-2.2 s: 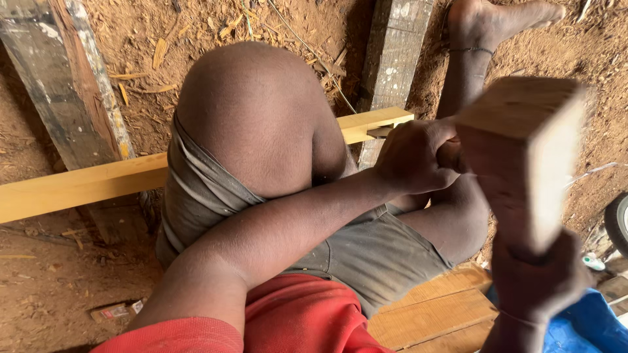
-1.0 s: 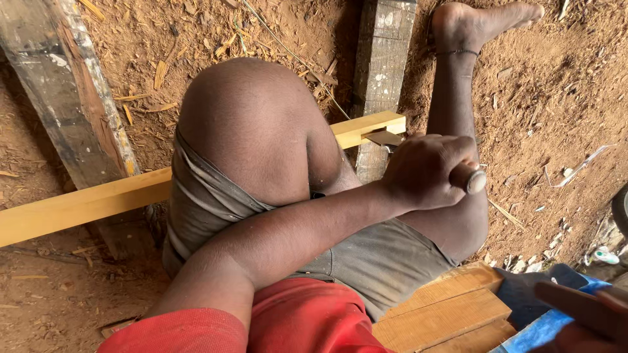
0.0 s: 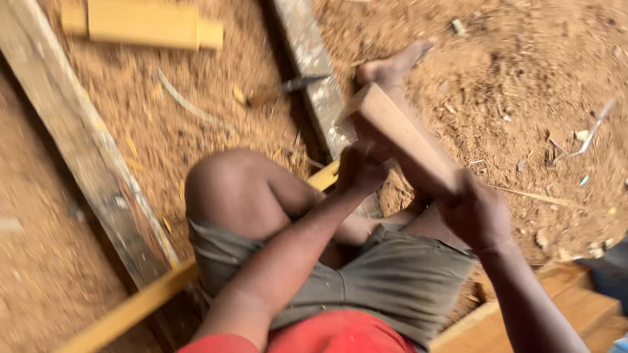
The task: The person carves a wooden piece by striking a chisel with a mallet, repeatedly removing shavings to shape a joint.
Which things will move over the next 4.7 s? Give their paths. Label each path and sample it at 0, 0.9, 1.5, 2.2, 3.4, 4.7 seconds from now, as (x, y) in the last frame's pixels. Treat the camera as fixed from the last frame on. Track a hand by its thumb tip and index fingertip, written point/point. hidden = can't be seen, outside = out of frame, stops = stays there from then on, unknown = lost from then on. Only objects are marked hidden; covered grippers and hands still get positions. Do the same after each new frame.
wooden mallet: (404, 142) (427, 155) (432, 162) (417, 170) (423, 167) (426, 159)
wide-bladed chisel: (365, 159) (338, 73) (293, 98) (295, 109) stops
narrow chisel: (286, 87) (286, 87) (286, 87) (286, 87) (286, 87) (289, 72)
long yellow mortised wood strip: (179, 278) (179, 278) (179, 278) (179, 278) (140, 290) (254, 292)
left hand: (386, 152)/(377, 154) (336, 55)/(341, 56) (267, 72)/(265, 79) (174, 190)/(160, 177) (201, 232)/(196, 230) (275, 92)/(271, 80)
right hand: (450, 195)/(462, 180) (404, 178)/(402, 182) (408, 182)/(406, 187) (395, 185)/(390, 187) (407, 178)/(401, 180) (406, 184)/(405, 185)

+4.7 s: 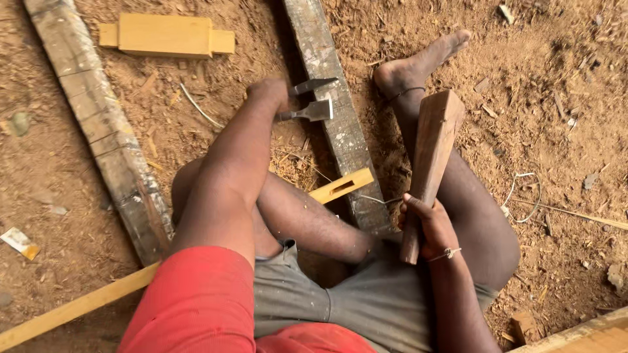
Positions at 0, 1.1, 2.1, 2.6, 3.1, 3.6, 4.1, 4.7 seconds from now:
wooden mallet: (430, 167) (424, 150) (424, 150) (423, 149) (422, 151) stops
narrow chisel: (300, 88) (364, 142) (363, 163) (370, 166) (372, 167) (366, 172) (366, 157) (363, 172)
left hand: (279, 106)/(277, 96) (374, 142)/(365, 121) (389, 165)/(372, 166) (398, 172)/(381, 171) (397, 171)/(381, 171) (392, 174)/(376, 175) (393, 161)/(376, 162) (388, 177)/(371, 176)

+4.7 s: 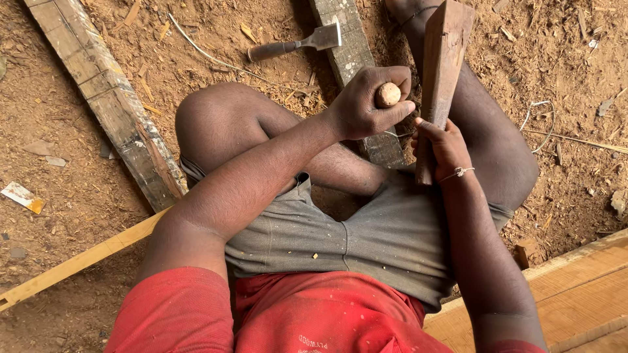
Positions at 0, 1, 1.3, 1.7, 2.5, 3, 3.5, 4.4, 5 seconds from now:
wooden mallet: (441, 80) (438, 79) (438, 79) (462, 80) (432, 76) (612, 93) (593, 164) (587, 154) (605, 137)
narrow chisel: (386, 97) (382, 94) (383, 98) (376, 86) (380, 96) (382, 102) (376, 89) (370, 103) (369, 102)
left hand: (410, 105)/(391, 104) (406, 102)/(387, 102) (404, 107)/(387, 104) (400, 95)/(384, 94) (407, 110)/(404, 103) (399, 111)/(386, 108) (397, 101)/(382, 99) (391, 116)/(374, 111) (389, 113)/(374, 109)
right hand: (417, 120)/(423, 121) (414, 120)/(421, 119) (415, 119)/(421, 119) (433, 126)/(439, 121) (479, 133)/(499, 138) (500, 124)/(522, 128) (601, 129)/(617, 138) (564, 131)/(557, 154) (544, 129)/(575, 120)

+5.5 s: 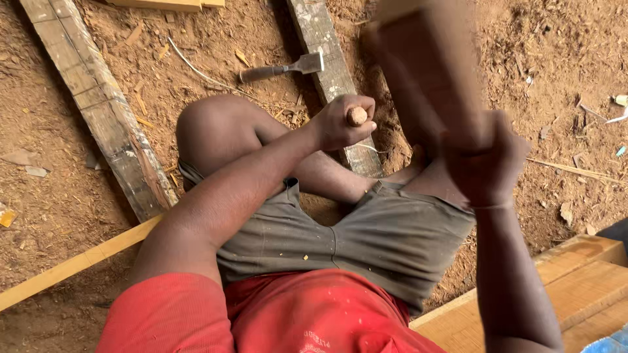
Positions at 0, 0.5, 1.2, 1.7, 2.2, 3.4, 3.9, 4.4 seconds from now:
wooden mallet: (434, 78) (378, 111) (463, 94) (437, 105) (430, 104) (420, 109) (440, 108) (481, 140)
narrow chisel: (355, 118) (347, 113) (334, 106) (330, 87) (329, 75) (327, 96) (324, 97) (337, 102)
left hand: (370, 127)/(361, 123) (369, 131)/(357, 128) (359, 104)/(345, 109) (360, 91)/(344, 93) (354, 79)/(340, 84) (344, 73)/(332, 83) (344, 72)/(333, 82) (358, 100)/(346, 107)
right hand: (457, 127)/(473, 122) (454, 136)/(457, 135) (419, 147)/(422, 147) (415, 143)/(415, 146) (408, 145)/(409, 148) (402, 151)/(405, 152) (409, 157)/(412, 157) (496, 117)/(506, 117)

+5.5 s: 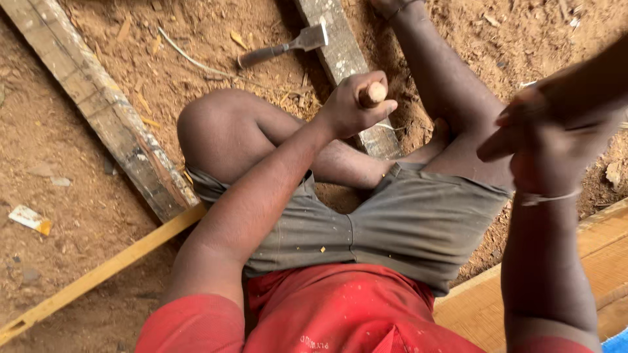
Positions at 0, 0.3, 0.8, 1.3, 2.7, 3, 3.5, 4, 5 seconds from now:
wooden mallet: (579, 90) (393, 73) (385, 90) (386, 105) (370, 79) (383, 38) (466, 70) (445, 93) (456, 97)
narrow chisel: (370, 96) hidden hidden hidden hidden (344, 103) (360, 114) (344, 67) (362, 90)
left hand: (395, 104)/(377, 101) (386, 110)/(380, 104) (387, 102)/(380, 94) (383, 108)/(371, 106) (360, 101)/(351, 103) (368, 105)/(355, 104) (390, 110)/(366, 107) (376, 74)/(351, 75) (398, 103)/(373, 99)
right hand: (507, 100)/(521, 100) (475, 99)/(495, 100) (466, 110)/(490, 97) (461, 113)/(484, 110) (446, 118)/(460, 103) (419, 117)/(433, 105) (428, 107)/(433, 110) (425, 112)/(426, 114) (437, 101)/(439, 103)

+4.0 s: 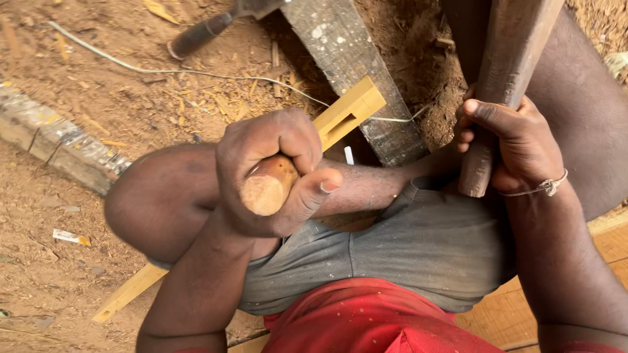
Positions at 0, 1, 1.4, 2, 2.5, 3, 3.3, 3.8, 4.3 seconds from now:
wooden mallet: (512, 59) (528, 106) (559, 138) (599, 152) (575, 143) (551, 130) (546, 134) (544, 123) (545, 124)
narrow chisel: (276, 181) (323, 194) (325, 183) (335, 176) (337, 184) (331, 186) (330, 185) (332, 158) (317, 159)
left hand: (338, 182)/(297, 178) (391, 207)/(347, 198) (391, 197)/(350, 189) (398, 191)/(351, 184) (405, 201)/(353, 191) (403, 203)/(356, 188) (402, 202)/(355, 188) (390, 174)/(350, 163) (384, 171)/(340, 166)
right hand: (471, 104)/(473, 101) (486, 120)/(494, 110) (507, 153)/(505, 132) (494, 142)/(537, 124) (471, 142)/(510, 126) (442, 138)/(479, 131) (447, 141)/(483, 131) (437, 138)/(476, 129) (435, 146)/(473, 139)

